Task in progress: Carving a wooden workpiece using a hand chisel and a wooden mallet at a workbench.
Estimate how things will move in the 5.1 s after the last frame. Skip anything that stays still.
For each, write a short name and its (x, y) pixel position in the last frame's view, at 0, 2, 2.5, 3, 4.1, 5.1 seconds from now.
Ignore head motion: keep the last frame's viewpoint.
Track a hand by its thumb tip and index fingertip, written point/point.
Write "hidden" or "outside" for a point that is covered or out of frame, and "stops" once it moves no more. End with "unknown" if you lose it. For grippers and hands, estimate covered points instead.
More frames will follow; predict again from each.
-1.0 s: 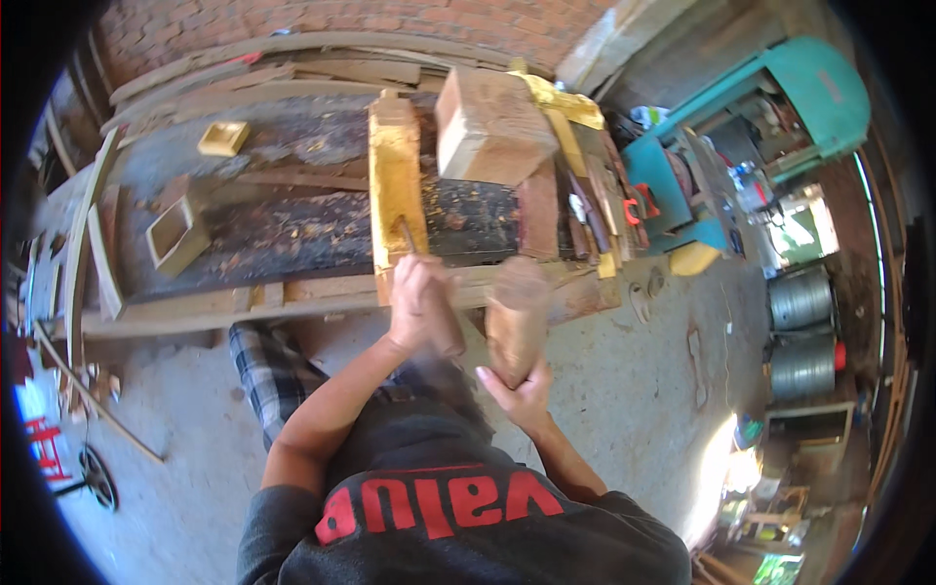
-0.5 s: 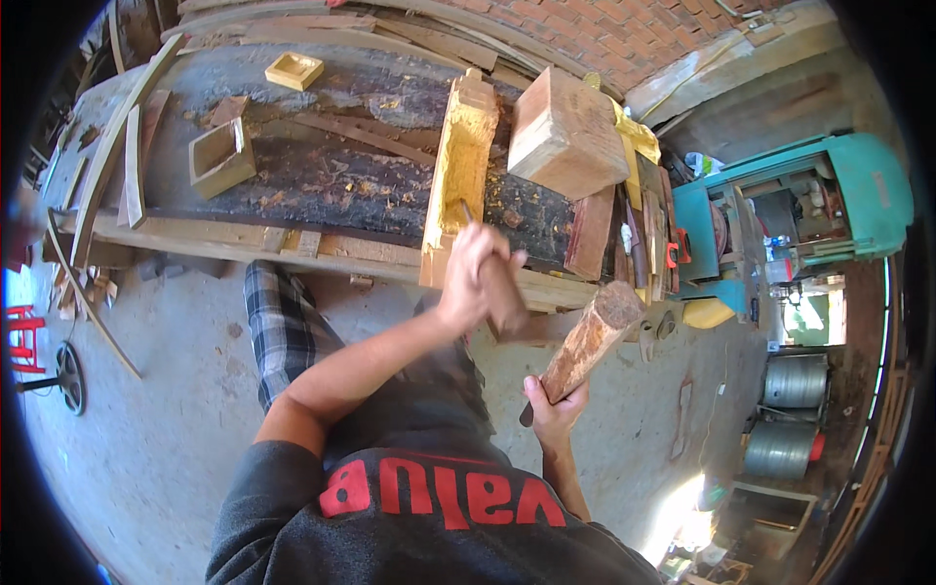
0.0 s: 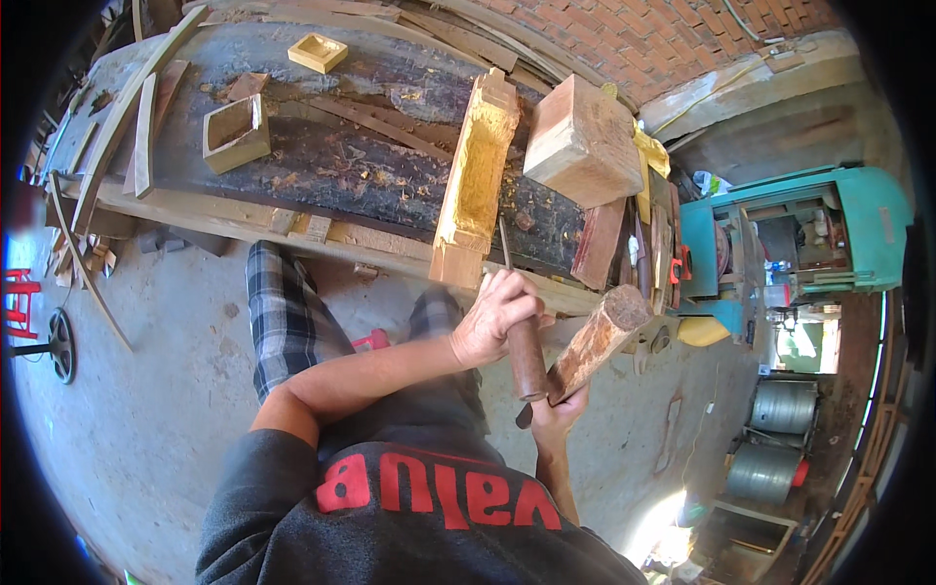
wooden-handled chisel: (519, 322) (515, 304) (521, 303) (524, 292) (528, 302) (520, 299)
wooden club mallet: (585, 352) (565, 373) (631, 429) (601, 361) (638, 375) (599, 462)
left hand: (546, 332)/(537, 321) (544, 294)/(531, 285) (545, 293)/(533, 287) (550, 281)/(535, 272) (549, 289)/(537, 282) (546, 288)/(530, 284)
right hand: (528, 382)/(560, 362) (525, 396)/(547, 381) (545, 419)/(566, 411) (541, 388)/(567, 371) (568, 398)/(598, 372) (527, 429)/(559, 406)

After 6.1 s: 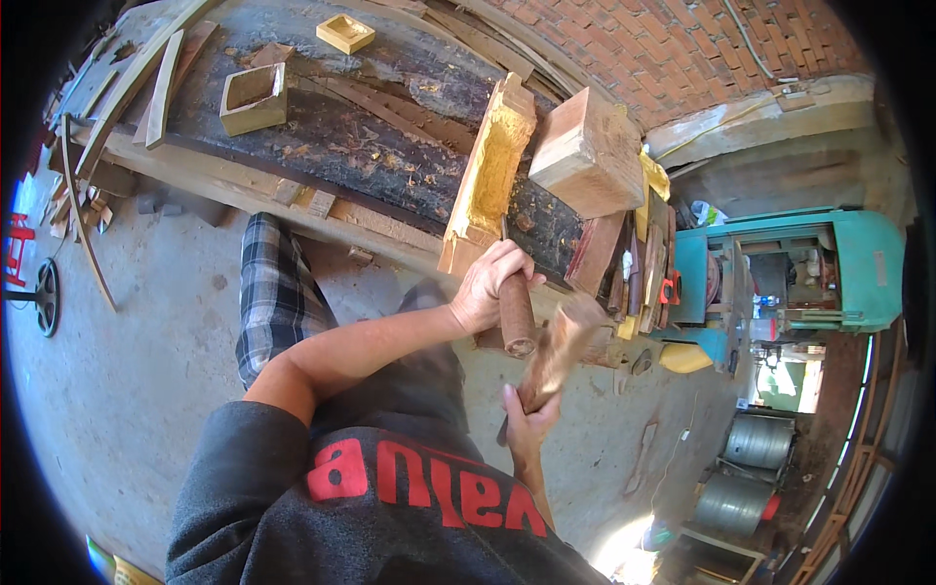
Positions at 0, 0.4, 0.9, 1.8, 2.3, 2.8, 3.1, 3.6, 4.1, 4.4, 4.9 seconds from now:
wooden-handled chisel: (512, 290) (494, 262) (518, 295) (530, 288) (543, 266) (535, 285) (535, 285) (514, 291) (514, 294) (506, 287) (531, 305)
wooden club mallet: (548, 366) (552, 360) (633, 410) (654, 413) (653, 412) (577, 362) (591, 388) (584, 384) (560, 358) (547, 368) (613, 374)
left hand: (540, 283)/(525, 274) (515, 257)/(509, 251) (542, 286)/(529, 278) (554, 279)/(540, 272) (562, 254)/(544, 250) (557, 292)/(544, 275) (560, 290)/(541, 275) (542, 294)/(526, 280) (538, 301)/(526, 285) (534, 292)/(524, 277) (552, 307)/(541, 293)
right hand: (510, 388)/(528, 382) (509, 378)/(535, 371) (547, 401)/(574, 385) (565, 403)/(592, 384) (581, 392)/(602, 387) (527, 389)/(565, 365) (539, 398)/(572, 382) (525, 398)/(553, 383) (518, 385)/(548, 371) (511, 390)/(539, 379) (551, 396)/(581, 373)

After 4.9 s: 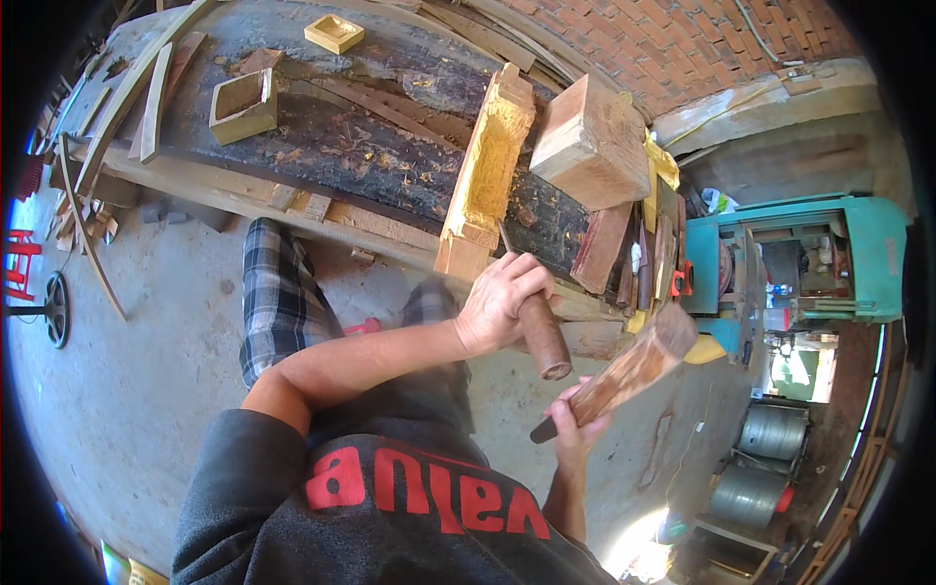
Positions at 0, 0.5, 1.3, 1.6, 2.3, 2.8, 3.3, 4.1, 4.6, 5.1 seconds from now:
wooden-handled chisel: (532, 307) (565, 263) (540, 279) (549, 285) (555, 240) (570, 214) (533, 141) (542, 153) (549, 182) (560, 222)
wooden club mallet: (620, 376) (612, 355) (624, 396) (651, 395) (725, 392) (664, 329) (688, 244) (778, 243) (739, 273) (652, 312)
left hand: (554, 308)/(543, 294) (554, 273)/(566, 252) (557, 278)/(543, 269) (555, 285)/(556, 270) (555, 240)/(552, 226) (578, 237)/(580, 201) (576, 163)/(553, 160) (582, 176)/(560, 179) (586, 209)/(574, 193) (576, 243)/(578, 218)
right hand: (555, 399)/(587, 375) (561, 392)/(585, 375) (554, 392)/(581, 390) (571, 399)/(627, 373) (659, 384)/(701, 341) (616, 357)/(651, 328) (647, 295)/(678, 256) (742, 252)/(768, 220) (671, 299)/(712, 259) (616, 377)/(659, 336)

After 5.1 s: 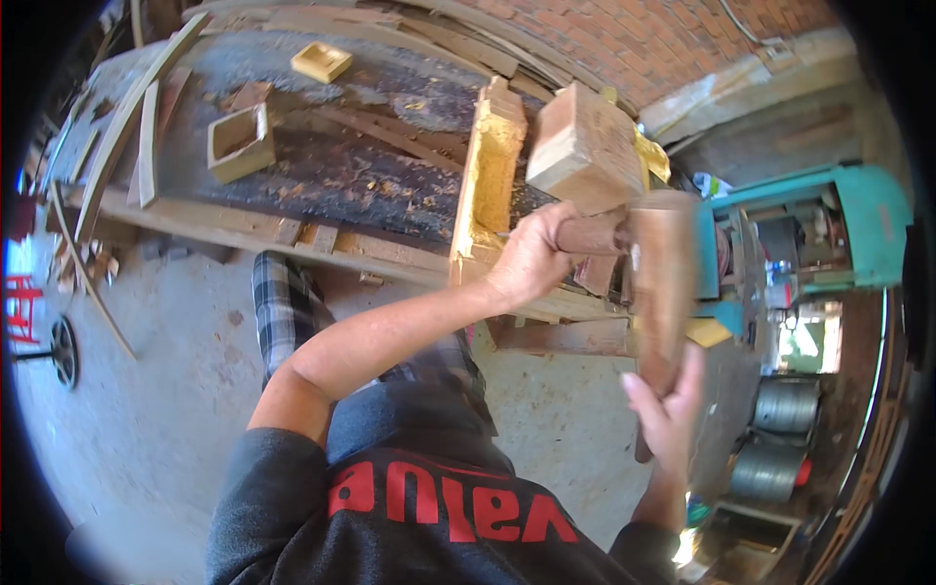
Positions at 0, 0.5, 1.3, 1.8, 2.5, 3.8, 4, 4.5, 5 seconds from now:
wooden-handled chisel: (565, 235) (574, 248) (573, 256) (575, 263) (562, 266) (580, 271) (580, 244) (583, 236) (565, 239)
wooden club mallet: (658, 314) (741, 415) (643, 342) (713, 426) (630, 350) (696, 336) (755, 377) (749, 360) (660, 313)
left hand: (581, 254)/(582, 231) (580, 258)/(578, 242) (568, 268)/(578, 249) (562, 272)/(574, 254) (563, 277)/(566, 259) (575, 276)/(583, 257) (582, 252)/(582, 234) (582, 246)/(586, 231) (564, 253)/(568, 233)
right hand: (629, 379)/(666, 336) (691, 399)/(739, 373) (614, 388)/(647, 368) (632, 396)/(682, 364) (596, 391)/(619, 369) (651, 367)/(691, 333) (702, 372)/(744, 335) (683, 362)/(715, 318) (607, 359)/(655, 322)

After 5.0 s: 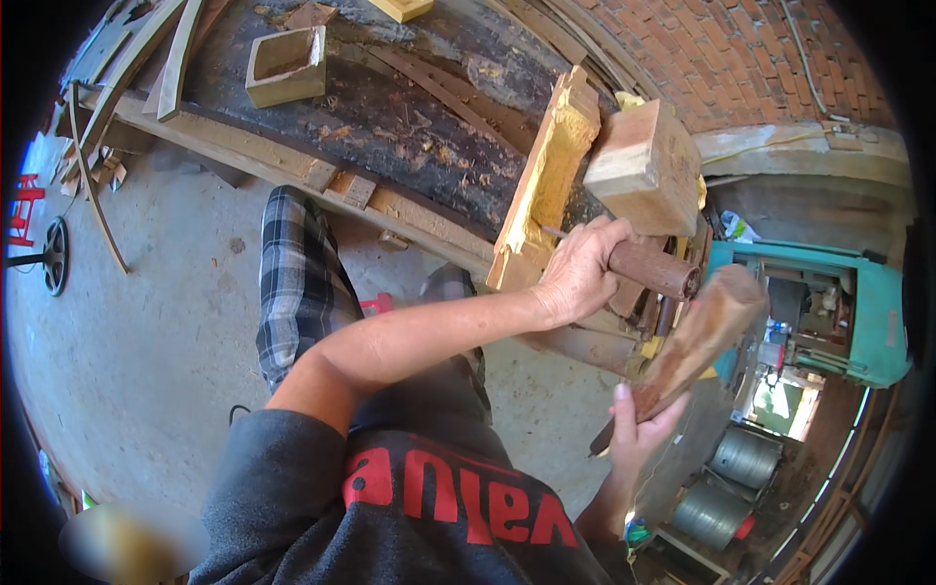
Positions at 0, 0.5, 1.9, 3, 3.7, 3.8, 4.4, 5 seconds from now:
wooden-handled chisel: (616, 256) (618, 321) (594, 331) (618, 292) (625, 285) (625, 284) (616, 290) (622, 312)
wooden club mallet: (684, 355) (697, 378) (673, 383) (728, 427) (743, 389) (750, 396) (733, 431) (693, 384)
left hand: (610, 270)/(621, 252) (609, 324)/(625, 310) (593, 335)/(602, 328) (604, 290)/(623, 278) (613, 289)/(628, 274) (613, 287)/(627, 272) (607, 290)/(620, 274) (615, 312)/(629, 301)
right hand: (623, 386)/(677, 362) (653, 402)/(695, 375) (628, 403)/(666, 376) (672, 424)/(724, 399) (697, 410)/(734, 376) (707, 413)/(744, 378) (659, 423)/(698, 394) (650, 406)/(678, 385)

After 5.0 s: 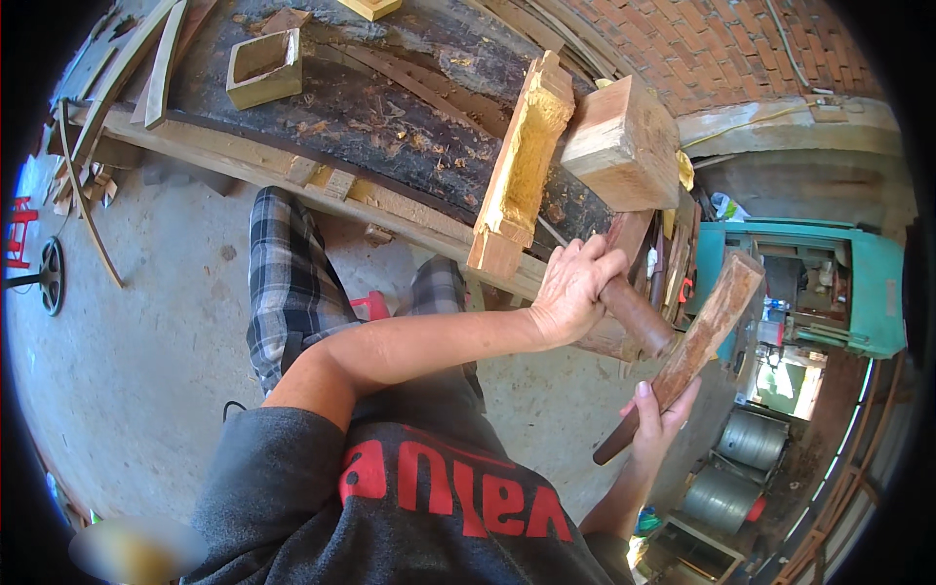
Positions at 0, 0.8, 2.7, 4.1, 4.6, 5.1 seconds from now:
wooden-handled chisel: (608, 288) (618, 267) (602, 225) (601, 251) (607, 225) (579, 295)
wooden club mallet: (687, 358) (774, 413) (684, 311) (748, 351) (726, 313) (696, 345)
left hand: (601, 290)/(614, 277) (610, 270)/(623, 255) (594, 234)/(604, 217) (593, 252)/(604, 238) (596, 236)/(605, 217) (584, 286)/(592, 277)
right hand: (644, 383)/(673, 362) (711, 417)/(756, 381) (645, 358)/(683, 329) (694, 380)/(737, 354) (675, 354)/(726, 321) (642, 370)/(679, 352)

